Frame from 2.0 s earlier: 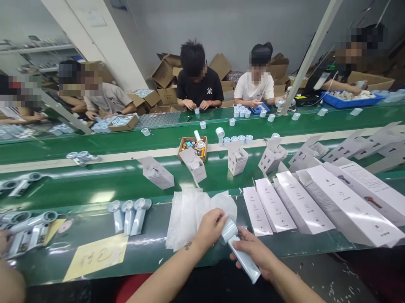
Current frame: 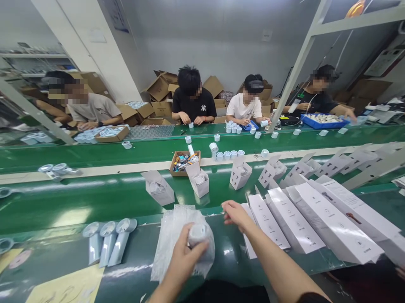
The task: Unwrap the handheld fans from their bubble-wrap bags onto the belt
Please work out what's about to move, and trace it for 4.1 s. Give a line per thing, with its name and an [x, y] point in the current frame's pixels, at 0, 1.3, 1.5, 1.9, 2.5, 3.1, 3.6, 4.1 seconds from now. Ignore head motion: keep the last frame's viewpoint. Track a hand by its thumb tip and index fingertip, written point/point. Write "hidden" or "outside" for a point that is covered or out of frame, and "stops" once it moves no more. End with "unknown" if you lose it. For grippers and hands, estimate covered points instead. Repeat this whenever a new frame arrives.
light blue handheld fan: [199, 237] [200, 211] [200, 208] hidden hidden hidden hidden hidden
bubble-wrap bag: [201, 247] [202, 212] [202, 207] hidden hidden hidden hidden hidden
white product box: [250, 236] [238, 235] [234, 244] [244, 244] [229, 232] [154, 214] [143, 193] [155, 189]
white product box: [159, 189] [159, 189] [159, 189] [159, 189] [159, 189] [159, 189] [159, 189] [146, 181]
right hand: [220, 212]/[221, 209] [229, 239]/[221, 210] [225, 237]/[220, 224] [253, 263]/[247, 249] [234, 262]/[234, 243] [203, 254]/[204, 232] [178, 271]/[179, 244] [177, 190]/[192, 187]

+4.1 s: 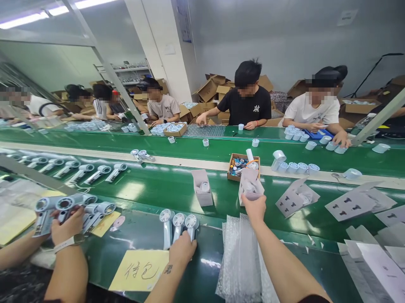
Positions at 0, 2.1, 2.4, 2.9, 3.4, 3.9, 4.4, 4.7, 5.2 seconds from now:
light blue handheld fan: [191, 227] outside outside outside outside outside [302, 272] [336, 283] [345, 286]
bubble-wrap bag: [246, 257] hidden [314, 279] [312, 287] outside [310, 302] [300, 263] [329, 275] [335, 276]
white product box: [367, 274] [367, 274] [367, 274] [367, 274] [367, 274] [367, 289] [289, 247] [297, 263] [293, 260]
white product box: [251, 187] [302, 196] stops
right hand: [243, 195]/[257, 195] outside outside outside outside [338, 242]/[341, 229] [323, 287]/[318, 260] [325, 301]/[313, 259] [321, 296]/[313, 259]

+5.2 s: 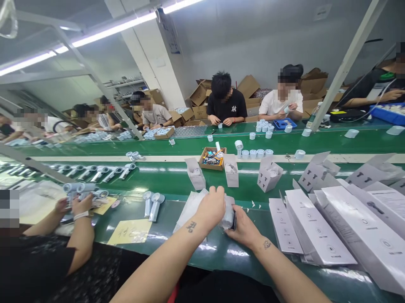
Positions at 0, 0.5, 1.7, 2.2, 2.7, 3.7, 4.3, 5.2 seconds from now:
light blue handheld fan: [156, 206] [156, 206] [147, 199] [195, 213] [220, 240] [226, 241] [234, 248] [241, 249]
bubble-wrap bag: [227, 211] [223, 219] hidden hidden hidden hidden hidden hidden
bubble-wrap bag: hidden hidden [191, 213] [191, 213] [201, 206] [219, 206] [233, 210] [244, 236]
white product box: [232, 219] [225, 218] [186, 176] stops
left hand: [220, 201]/[221, 199] [226, 232]/[227, 220] [156, 205]/[154, 207] [196, 226]/[195, 236] [202, 226]/[205, 230] [215, 216]/[216, 219] [222, 226]/[226, 230] [232, 246]/[235, 239]
right hand: [228, 229]/[227, 209] [225, 231]/[225, 212] [190, 243]/[193, 239] [199, 204]/[197, 211] [222, 237]/[223, 233] [223, 233]/[224, 229] [236, 231]/[240, 238] [248, 250]/[256, 263]

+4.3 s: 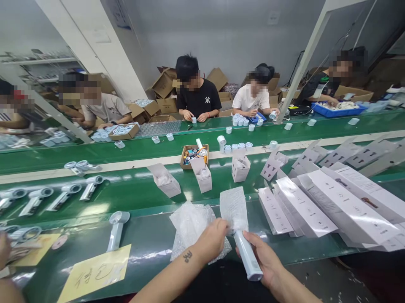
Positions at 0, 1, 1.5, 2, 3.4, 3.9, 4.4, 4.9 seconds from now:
light blue handheld fan: [245, 248] [255, 249] [255, 238] [231, 222] [226, 205] [243, 224] hidden hidden
light blue handheld fan: [116, 229] [116, 229] [116, 229] [116, 229] [116, 229] [116, 229] [116, 229] [156, 220]
bubble-wrap bag: [234, 209] [253, 233] [255, 237] [230, 223] [220, 203] [238, 219] hidden hidden
white product box: [275, 210] [275, 210] [275, 210] [265, 203] [235, 215] [236, 222] [237, 215] [144, 184]
left hand: [224, 229]/[229, 231] [240, 246]/[241, 238] [255, 253]/[249, 226] [216, 208]/[214, 214] [208, 193]/[207, 201] [236, 226]/[233, 214] [206, 224]/[206, 221] unknown
right hand: [240, 229]/[244, 235] [259, 246]/[268, 256] [255, 227]/[253, 234] [248, 202]/[248, 187] [234, 234]/[237, 211] [237, 238]/[236, 215] [239, 232]/[240, 207] [153, 193]/[147, 176]

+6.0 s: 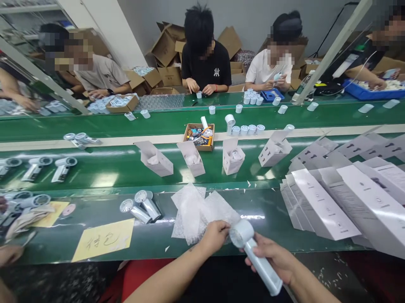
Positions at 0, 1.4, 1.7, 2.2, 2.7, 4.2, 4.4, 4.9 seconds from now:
light blue handheld fan: [254, 255] [258, 243] [251, 237] [241, 205] [244, 206] stops
light blue handheld fan: [147, 205] [147, 205] [147, 205] [144, 200] [169, 205] [244, 250] [250, 251] [252, 242]
bubble-wrap bag: [220, 210] [232, 211] [246, 232] [243, 214] [244, 207] stops
bubble-wrap bag: hidden hidden hidden [190, 215] [190, 215] [220, 222] [236, 206] [225, 214]
left hand: [228, 231]/[231, 237] [243, 234]/[246, 235] [245, 232]/[248, 233] [161, 201]/[155, 204] [168, 205]/[166, 214] [218, 220]/[219, 224] [223, 232]/[229, 233] [227, 222]/[226, 222]
right hand: [254, 249]/[244, 234] [248, 226]/[252, 228] [258, 227]/[256, 226] [235, 212]/[246, 193] [210, 204]/[211, 203] [237, 242]/[233, 233] [240, 238]/[237, 229] [248, 230]/[240, 229]

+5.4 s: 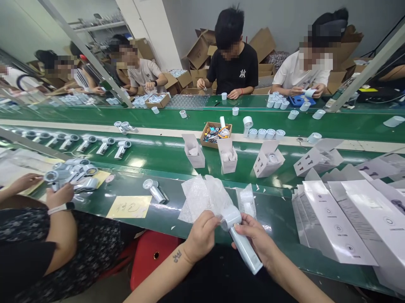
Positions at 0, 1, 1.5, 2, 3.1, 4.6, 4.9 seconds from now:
light blue handheld fan: [240, 238] [207, 240] [205, 212] [221, 204] [226, 205] hidden hidden
light blue handheld fan: [154, 190] [154, 190] [154, 190] [182, 195] [220, 233] [232, 214] [206, 191]
bubble-wrap bag: [218, 197] [214, 228] [202, 210] [222, 205] [227, 205] hidden hidden
bubble-wrap bag: hidden [188, 195] [188, 195] [188, 195] [207, 194] [235, 218] [213, 197]
white product box: [337, 221] [337, 221] [337, 221] [337, 221] [337, 221] [365, 225] [356, 200]
left hand: [216, 224]/[225, 225] [204, 221]/[204, 227] [175, 195]/[177, 200] [181, 196]/[182, 199] [202, 204]/[201, 210] [232, 200]/[229, 199] [194, 170]/[196, 173]
right hand: [234, 229]/[235, 218] [225, 230]/[232, 244] [211, 216]/[218, 209] [222, 214]/[226, 206] [217, 225]/[216, 219] [329, 202]/[339, 172] [341, 200]/[350, 164]

